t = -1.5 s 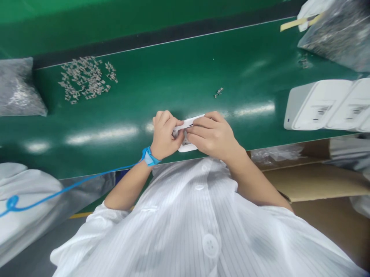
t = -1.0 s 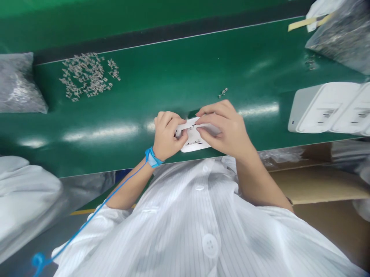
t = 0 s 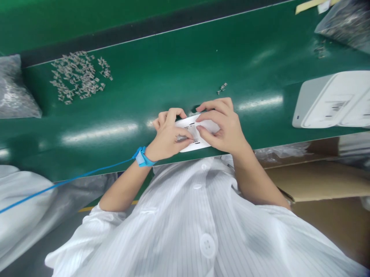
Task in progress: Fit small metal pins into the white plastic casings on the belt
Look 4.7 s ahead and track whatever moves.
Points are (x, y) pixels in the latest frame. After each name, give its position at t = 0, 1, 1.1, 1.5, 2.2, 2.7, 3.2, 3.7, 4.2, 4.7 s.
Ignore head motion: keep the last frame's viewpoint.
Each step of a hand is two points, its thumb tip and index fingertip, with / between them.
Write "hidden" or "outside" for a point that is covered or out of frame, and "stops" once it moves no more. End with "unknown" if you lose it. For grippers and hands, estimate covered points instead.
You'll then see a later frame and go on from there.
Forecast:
left hand: (194, 139)/(192, 139) (196, 141)/(193, 141) (195, 141)/(193, 141) (194, 138)/(192, 140) (187, 140)/(191, 142) (191, 147)/(190, 145) (191, 146)/(192, 146) (193, 148)/(189, 147) (194, 151)/(189, 149) (196, 152)/(190, 148)
right hand: (198, 127)/(198, 124) (198, 128)/(198, 123) (197, 128)/(197, 123) (197, 128)/(197, 123) (196, 128)/(195, 124) (196, 128)/(195, 123) (196, 127)/(195, 123) (198, 132)/(199, 128) (195, 154)/(198, 147) (193, 159)/(197, 145)

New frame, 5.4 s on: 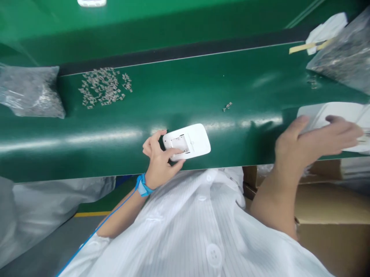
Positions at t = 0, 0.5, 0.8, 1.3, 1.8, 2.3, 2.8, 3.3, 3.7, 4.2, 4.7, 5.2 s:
white plastic casing: (187, 142) (116, 116) (107, 112) (107, 112) (107, 112) hidden hidden hidden hidden hidden hidden hidden
white plastic casing: (325, 117) (237, 129) (201, 143) (205, 144) (214, 146) (211, 139) (209, 141) (224, 137) (218, 140) (225, 141) (228, 140) (230, 139)
left hand: (181, 157)/(181, 154) (146, 141)/(138, 133) (190, 149)/(186, 136) (193, 139)/(198, 132) (198, 136)/(199, 133) (194, 142)/(194, 140) (185, 139)/(182, 131) (208, 128)/(207, 126) (213, 126)/(213, 125) (216, 131)/(212, 127) (216, 131)/(212, 129) (216, 130)/(214, 131)
right hand: (298, 123)/(324, 111) (216, 142)/(224, 129) (239, 106)/(230, 106) (237, 109)/(229, 110) (217, 133)/(210, 130) (205, 140)/(196, 134) (215, 143)/(211, 144) (233, 132)/(228, 133) (223, 130)/(220, 133) (223, 132)/(222, 131) (227, 143)/(222, 141) (226, 141)/(221, 140)

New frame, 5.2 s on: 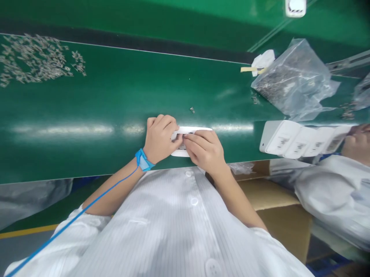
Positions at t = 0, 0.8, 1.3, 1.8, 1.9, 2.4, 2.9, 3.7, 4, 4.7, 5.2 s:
white plastic casing: (189, 142) (188, 142) (185, 142) (190, 142) (187, 141) (117, 130) (63, 122) stops
white plastic casing: (280, 138) (280, 138) (280, 138) (280, 138) (280, 138) (280, 138) (280, 138) (284, 130) (268, 129) (224, 131) (224, 131)
left hand: (179, 132)/(177, 132) (181, 132)/(178, 132) (181, 133)/(178, 132) (176, 133)/(174, 131) (173, 134)/(172, 132) (98, 137)/(92, 144) (146, 134)/(152, 124) (147, 131)/(145, 121) (149, 131)/(147, 121) (190, 162)/(185, 147) (185, 160)/(174, 157)
right hand: (187, 143)/(182, 142) (191, 142)/(192, 152) (185, 139)/(190, 150) (222, 117)/(220, 115) (217, 119)/(215, 117) (184, 107)/(190, 105) (196, 110)/(192, 114) (238, 131)/(287, 129) (209, 133)/(242, 121) (179, 143)/(177, 126) (169, 149)/(166, 141)

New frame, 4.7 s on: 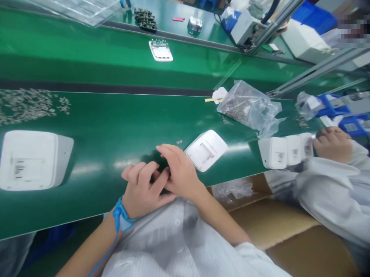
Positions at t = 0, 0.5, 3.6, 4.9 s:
small metal pins: (180, 142) (180, 142) (180, 142) (170, 146)
left hand: (176, 190)/(167, 172) (170, 187)/(159, 186) outside/(141, 259) (168, 190)/(160, 198)
right hand: (159, 168)/(154, 150) (152, 177)/(149, 169) (126, 241)/(138, 223) (175, 146)/(171, 147)

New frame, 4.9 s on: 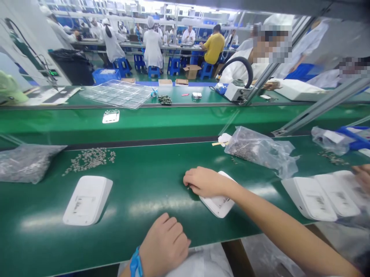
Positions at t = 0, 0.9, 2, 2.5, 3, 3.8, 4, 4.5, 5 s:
white plastic casing: (221, 197) (221, 197) (208, 202) (203, 200) (206, 202) stops
small metal pins: (188, 186) hidden (206, 184) hidden hidden hidden hidden hidden hidden
left hand: (188, 236)/(181, 246) (212, 236)/(210, 232) (217, 226)/(215, 214) (217, 226)/(214, 218) (215, 225)/(212, 220) (211, 219)/(212, 220) (211, 220)/(212, 224) (213, 223)/(211, 224) (216, 225)/(211, 226)
right hand: (192, 187)/(188, 188) (189, 194)/(191, 195) (219, 187)/(209, 183) (205, 197)/(204, 198) (209, 198)/(207, 197) (211, 200)/(207, 203) (211, 201)/(208, 205) (210, 194)/(205, 196) (209, 195)/(202, 191)

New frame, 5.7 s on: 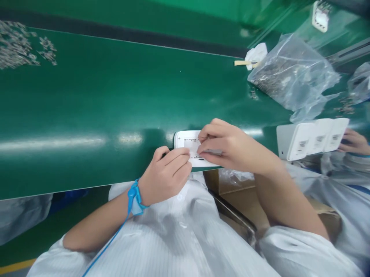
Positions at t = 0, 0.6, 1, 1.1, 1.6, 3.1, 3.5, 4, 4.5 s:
white plastic casing: (196, 148) (196, 147) (179, 143) (167, 137) (147, 149) hidden hidden hidden hidden
white plastic casing: (296, 142) (296, 142) (296, 142) (296, 142) (296, 142) (296, 142) (296, 142) (280, 148) (222, 131)
left hand: (185, 167)/(192, 167) (185, 166)/(191, 166) (166, 164)/(170, 157) (153, 162)/(158, 153) (138, 162)/(141, 155) (92, 135)/(92, 125) (93, 136)/(92, 126) (109, 126)/(104, 125) (164, 122)/(162, 116)
right hand: (202, 151)/(201, 155) (195, 150)/(199, 157) (226, 104)/(224, 106) (218, 108)/(217, 111) (215, 113)/(213, 115) (209, 107)/(212, 97) (209, 107)/(213, 97) (255, 119)/(252, 114) (184, 135)/(197, 121)

